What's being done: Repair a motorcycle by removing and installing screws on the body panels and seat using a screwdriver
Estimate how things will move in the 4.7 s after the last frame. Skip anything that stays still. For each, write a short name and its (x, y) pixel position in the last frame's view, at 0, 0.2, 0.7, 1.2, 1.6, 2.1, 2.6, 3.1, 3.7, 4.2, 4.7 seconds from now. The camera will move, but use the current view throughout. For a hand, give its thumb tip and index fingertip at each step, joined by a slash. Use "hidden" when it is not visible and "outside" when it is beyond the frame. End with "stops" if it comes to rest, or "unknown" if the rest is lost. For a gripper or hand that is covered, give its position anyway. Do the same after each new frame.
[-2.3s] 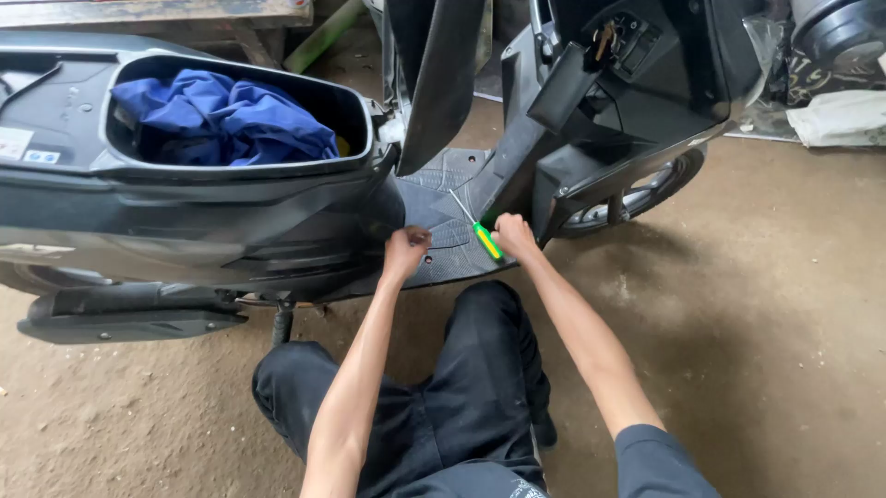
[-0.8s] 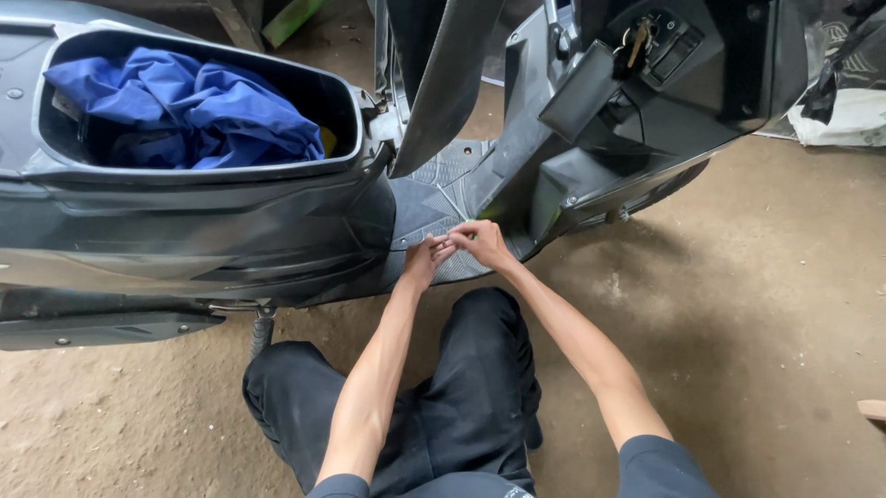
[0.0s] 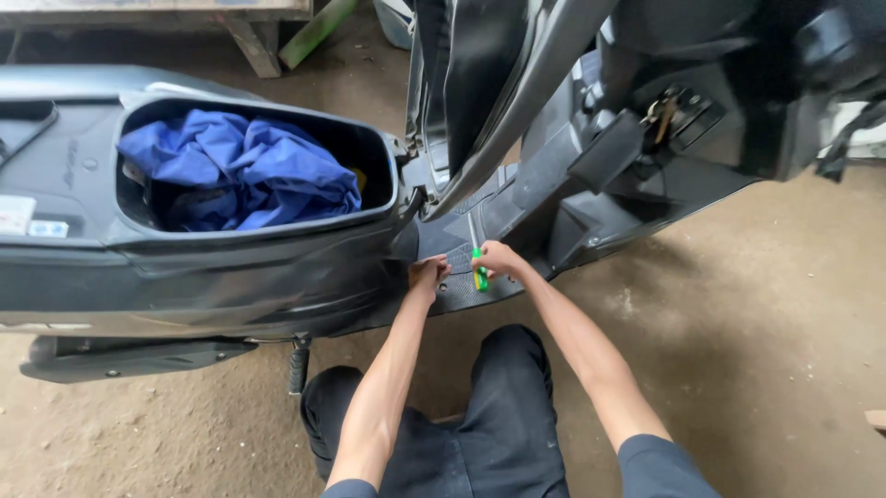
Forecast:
green and yellow screwdriver: (478, 259) (469, 269) (431, 289) (331, 347) (364, 448) outside outside outside outside outside outside
left hand: (443, 263)/(442, 256) (441, 263)/(440, 264) (409, 264)/(407, 271) (328, 309)/(338, 311) (346, 338)/(350, 341) outside outside outside outside outside outside
right hand: (471, 270)/(478, 266) (460, 278)/(467, 274) (412, 283)/(433, 280) (303, 332)/(341, 332) (335, 435)/(373, 431) outside outside outside outside outside outside

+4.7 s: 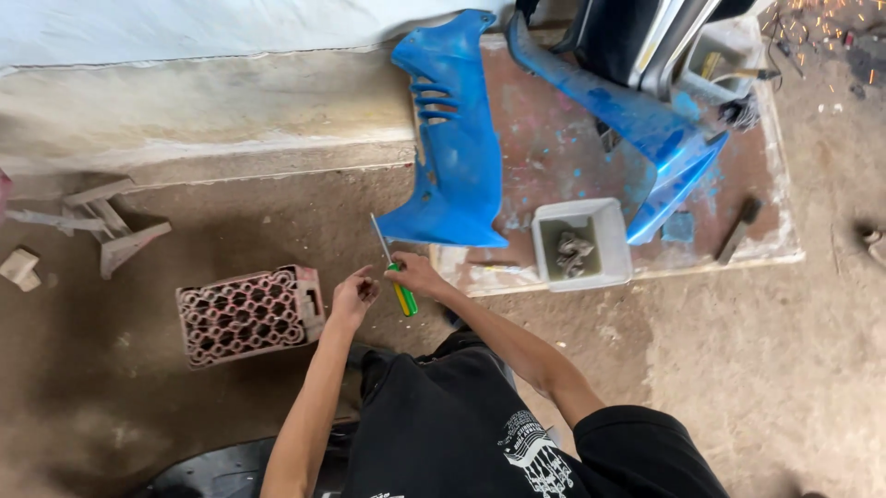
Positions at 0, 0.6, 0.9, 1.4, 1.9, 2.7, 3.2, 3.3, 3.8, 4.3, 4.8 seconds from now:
green and yellow screwdriver: (396, 275) (510, 310) (527, 355) (606, 407) (715, 427) outside outside outside outside outside outside
small dark screws: (365, 289) (484, 320) (508, 374) (567, 431) (665, 470) outside outside outside outside outside outside
left hand: (361, 278)/(368, 268) (482, 300)/(483, 298) (500, 358)/(502, 352) (559, 426)/(553, 411) (655, 467)/(642, 454) outside outside outside outside outside outside
right hand: (381, 275)/(388, 266) (502, 312)/(496, 298) (519, 360)/(510, 344) (600, 417)/(593, 401) (713, 438)/(704, 426) outside outside outside outside outside outside

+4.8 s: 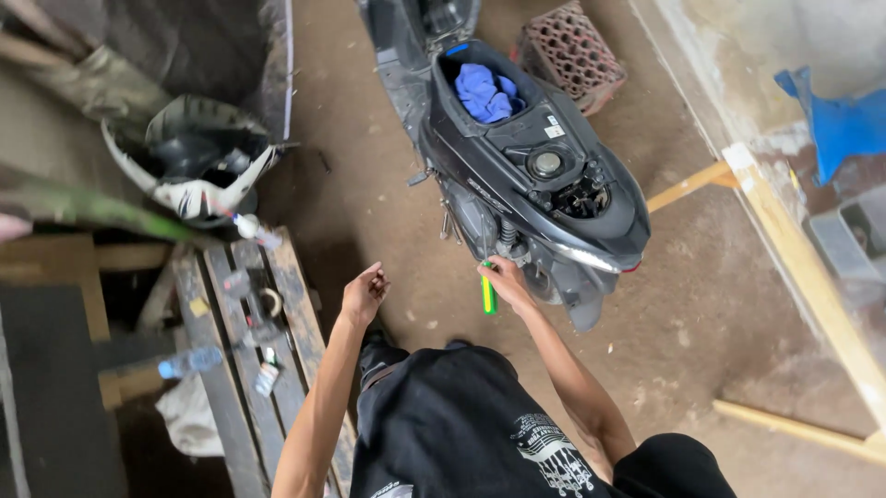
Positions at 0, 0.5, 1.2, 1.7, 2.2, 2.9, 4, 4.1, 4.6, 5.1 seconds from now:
green and yellow screwdriver: (487, 277) (471, 256) (509, 162) (502, 164) (410, 116) (289, 37) (301, 74) (311, 79) (337, 96) (356, 132)
small dark screws: (377, 284) (350, 222) (430, 131) (441, 117) (323, 59) hidden hidden hidden hidden (294, 85)
left hand: (379, 265)/(380, 269) (353, 208)/(361, 206) (434, 121)/(441, 122) (443, 106)/(453, 108) (326, 46)/(337, 52) (291, 26)/(299, 44) (303, 61)/(312, 75) (312, 67)/(319, 84) (303, 89)/(316, 94) (300, 76)/(301, 82)
right hand: (476, 268)/(481, 264) (468, 240)/(475, 240) (503, 152)/(509, 162) (494, 156)/(501, 161) (406, 103)/(413, 111) outside (300, 25)/(320, 57) (301, 47)/(312, 66) (342, 80)/(344, 92) (365, 118)/(362, 126)

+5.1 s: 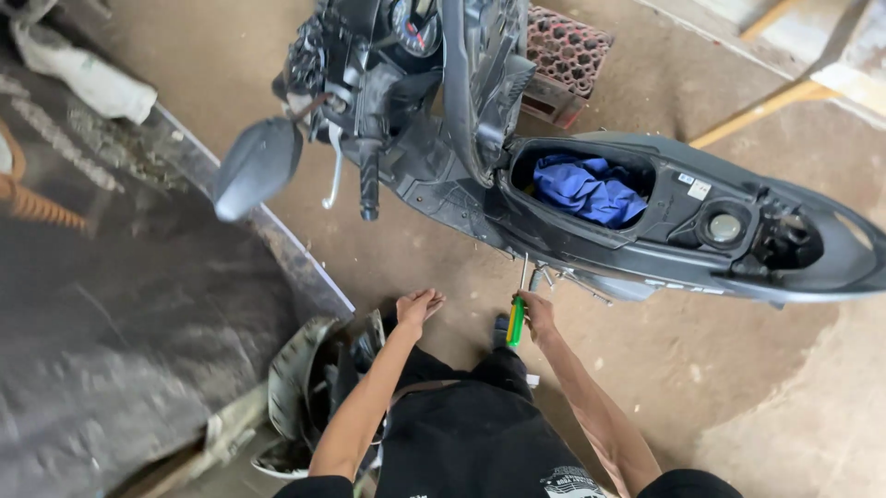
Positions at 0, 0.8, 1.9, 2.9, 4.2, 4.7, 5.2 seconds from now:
green and yellow screwdriver: (519, 306) (484, 235) (479, 241) (495, 238) (508, 202) stops
small dark screws: (431, 302) (460, 237) (459, 231) (479, 220) hidden hidden hidden
left hand: (432, 290)/(432, 293) (468, 227)/(467, 231) (468, 233)/(465, 234) (485, 214)/(485, 214) (516, 163)/(515, 165) stops
right hand: (519, 288)/(515, 293) (488, 216)/(480, 223) (469, 229)/(469, 231) (491, 229)/(489, 225) (503, 198)/(510, 191) stops

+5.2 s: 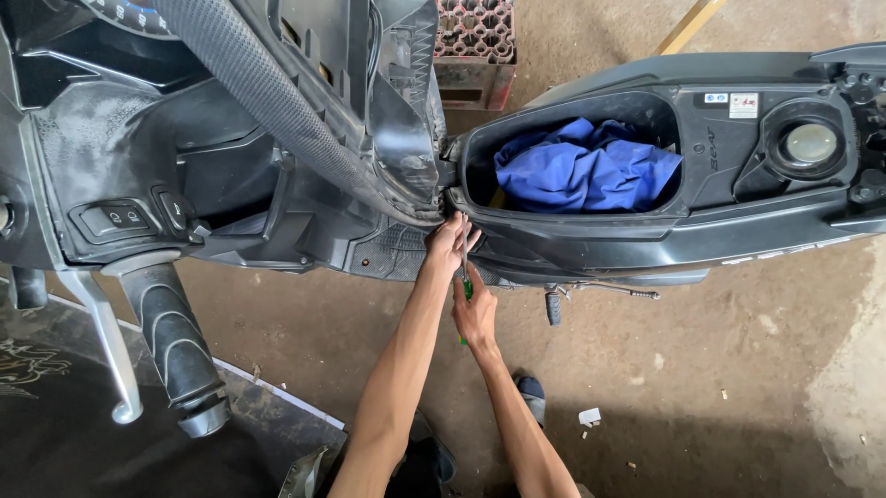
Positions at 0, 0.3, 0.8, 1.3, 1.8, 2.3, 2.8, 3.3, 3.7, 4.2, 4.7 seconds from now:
green and yellow screwdriver: (467, 286) (465, 286) (482, 295) (495, 333) (453, 385) (391, 422) (363, 383) (485, 324) (533, 312) (520, 325) (488, 375)
black scooter seat with cartoon print: (325, 90) (325, 90) (325, 90) (325, 90) (325, 90) (325, 90) outside (702, 93) (638, 146) (589, 183) (604, 189)
left hand: (458, 212)/(460, 216) (456, 213)/(459, 217) (452, 213)/(453, 215) (413, 281)/(406, 273) (435, 365)/(438, 363) (376, 414)/(396, 392) (351, 392)/(354, 373) (471, 329)/(483, 319) (516, 307)/(538, 308) (500, 323)/(521, 326) (470, 381)/(477, 375)
right hand: (456, 284)/(464, 265) (456, 286)/(462, 266) (473, 295)/(476, 276) (485, 331)/(479, 320) (440, 396)/(452, 380) (370, 427)/(399, 394) (367, 349)/(398, 338) (693, 281)/(713, 286) (675, 277)/(678, 291) (637, 286)/(637, 297) (618, 313)/(624, 304)

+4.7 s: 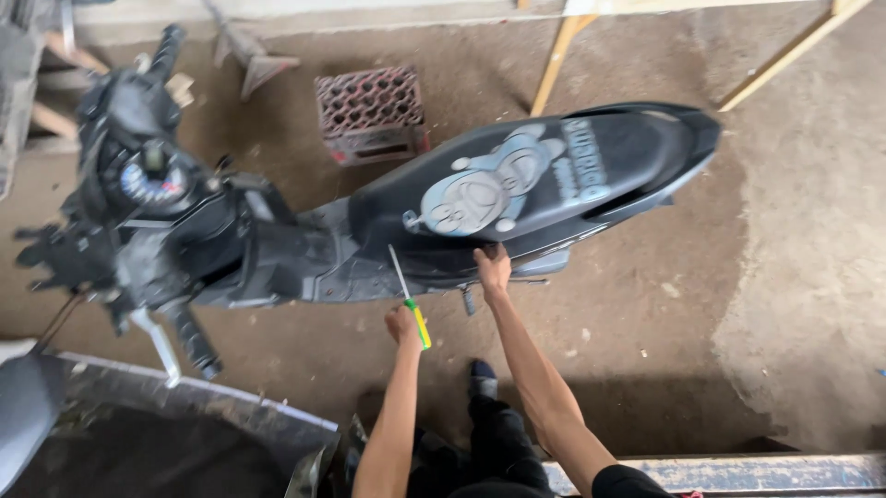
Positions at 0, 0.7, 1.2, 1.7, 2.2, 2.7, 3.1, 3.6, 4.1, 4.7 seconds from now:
green and yellow screwdriver: (413, 304) (376, 354) (399, 295) (396, 293) (405, 284) (406, 274) (406, 271) (396, 273) stops
black scooter seat with cartoon print: (512, 183) (537, 178) stops
left hand: (399, 307)/(408, 306) (369, 360)/(375, 359) (371, 306)/(368, 310) (369, 311)/(365, 315) (370, 309)/(367, 310) (381, 282)/(377, 282) (388, 265)/(386, 261) stops
right hand: (476, 250)/(485, 246) (361, 348)/(368, 345) (390, 287)/(395, 290) (389, 288)/(391, 288) (397, 280)/(400, 283) (404, 280)/(406, 274) (405, 280)/(406, 267) (398, 281)/(395, 269) stops

